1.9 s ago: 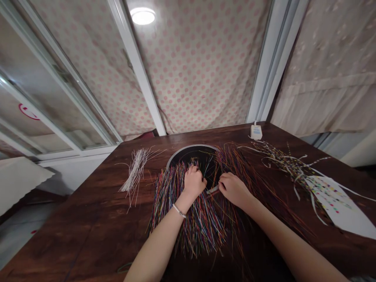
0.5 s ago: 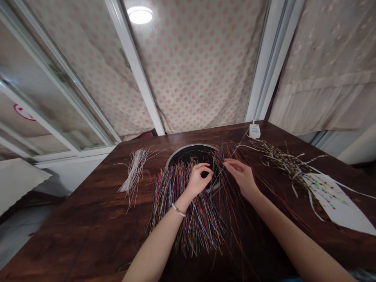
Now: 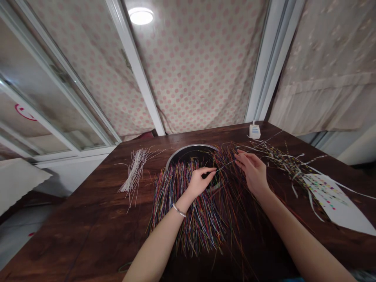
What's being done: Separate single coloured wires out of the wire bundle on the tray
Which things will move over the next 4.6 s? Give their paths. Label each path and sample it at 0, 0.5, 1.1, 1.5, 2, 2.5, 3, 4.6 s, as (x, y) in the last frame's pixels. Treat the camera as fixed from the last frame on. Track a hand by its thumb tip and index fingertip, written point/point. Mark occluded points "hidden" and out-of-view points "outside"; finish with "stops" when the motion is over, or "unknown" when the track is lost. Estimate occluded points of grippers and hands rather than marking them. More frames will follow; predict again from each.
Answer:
thin white wire: (236, 160) (221, 162) (217, 161) (219, 160) (224, 155) (241, 154) (232, 167) hidden
left hand: (215, 173)/(218, 170) (218, 178)/(220, 178) (216, 175)/(220, 177) (217, 176)/(221, 177) (221, 181)/(222, 184) (225, 194)/(225, 197) (218, 178)/(220, 180) unknown
right hand: (243, 156)/(241, 156) (223, 169)/(220, 165) (218, 175)/(215, 172) (219, 174)/(217, 173) (222, 172)/(220, 171) (238, 159)/(237, 160) (236, 163)/(235, 165) (225, 177)/(221, 167)

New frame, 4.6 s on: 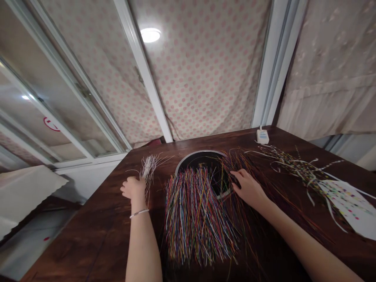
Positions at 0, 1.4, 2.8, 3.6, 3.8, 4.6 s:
bundle of multicoloured wires: (195, 211) (195, 211) (195, 211) (203, 210) (204, 212) (201, 212)
right hand: (235, 182)/(231, 173) (231, 188)/(223, 184) (229, 189)/(220, 183) (231, 199)/(227, 201) (229, 203)/(222, 196) (227, 212)/(222, 195)

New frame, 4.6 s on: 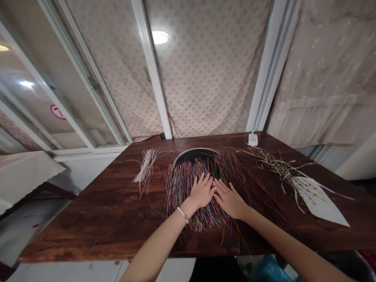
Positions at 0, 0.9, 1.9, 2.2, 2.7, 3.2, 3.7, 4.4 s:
thin pale pink wire: hidden hidden (207, 169) (207, 170) (203, 166) (194, 160) (191, 163) (183, 166)
left hand: (215, 188)/(214, 177) (205, 177)/(204, 175) (209, 172)/(211, 172) (209, 174)/(212, 174) (206, 171)/(209, 170) (198, 164)/(201, 165) (196, 165)/(198, 165) (194, 164)/(196, 164)
right hand: (215, 196)/(212, 183) (212, 180)/(213, 180) (210, 177)/(208, 179) (212, 178)/(210, 181) (212, 179)/(212, 182) (212, 184)/(211, 186) (208, 180)/(209, 182) (216, 172)/(213, 172)

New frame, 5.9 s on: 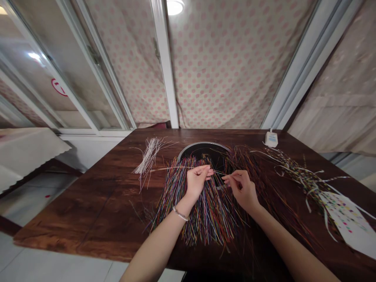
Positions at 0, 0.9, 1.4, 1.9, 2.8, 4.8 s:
thin pale pink wire: (190, 167) (204, 167) (202, 164) (204, 164) (211, 174) (146, 154)
left hand: (210, 167)/(210, 166) (207, 165)/(208, 177) (198, 161)/(200, 170) (202, 164)/(206, 167) (213, 170)/(215, 178) (147, 150)/(141, 152)
right hand: (230, 179)/(233, 177) (239, 180)/(242, 178) (234, 179)/(238, 178) (237, 174)/(242, 176) (253, 169)/(260, 170) (245, 179)/(247, 181)

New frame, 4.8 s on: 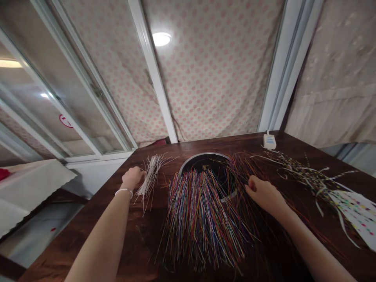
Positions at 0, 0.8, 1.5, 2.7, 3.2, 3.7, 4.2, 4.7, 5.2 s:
thin pale lavender wire: hidden hidden hidden (225, 189) (222, 187) (221, 185) (219, 183) (207, 178) (203, 178)
thin orange wire: hidden hidden hidden (221, 188) (219, 184) (218, 183) (217, 182) (205, 178) (201, 177)
left hand: (148, 170)/(142, 172) (226, 203)/(224, 201) (221, 203)/(226, 197) (225, 196)/(230, 198) (225, 194)/(227, 197) (225, 195)/(226, 197) (225, 194)/(225, 196) (212, 185)/(213, 186) (206, 183)/(206, 184)
right hand: (247, 187)/(250, 190) (234, 195)/(231, 192) (242, 195)/(239, 193) (229, 195)/(228, 200) (227, 198)/(226, 203) (227, 199)/(226, 203) (226, 199)/(226, 203) (226, 206)/(230, 209) (229, 210)/(233, 213)

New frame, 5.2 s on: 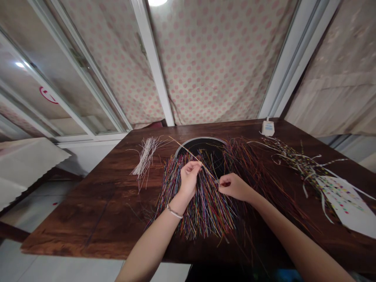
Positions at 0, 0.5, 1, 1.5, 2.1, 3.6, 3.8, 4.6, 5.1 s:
thin pale lavender wire: (199, 161) (205, 163) (205, 160) (200, 159) (184, 157) (181, 165) (178, 165) (180, 165) (176, 183)
thin orange wire: (197, 159) (203, 160) (208, 157) (205, 156) (237, 155) hidden hidden hidden hidden
left hand: (201, 165)/(202, 166) (210, 168)/(211, 168) (215, 172)/(217, 173) (211, 170)/(215, 174) (195, 161)/(197, 162) (211, 170)/(211, 170) stops
right hand: (222, 190)/(225, 193) (221, 189)/(224, 193) (220, 186)/(221, 189) (222, 187)/(225, 190) (224, 188)/(224, 191) (221, 177)/(219, 185) (220, 180)/(217, 181) (219, 179)/(216, 178) (221, 177)/(222, 179)

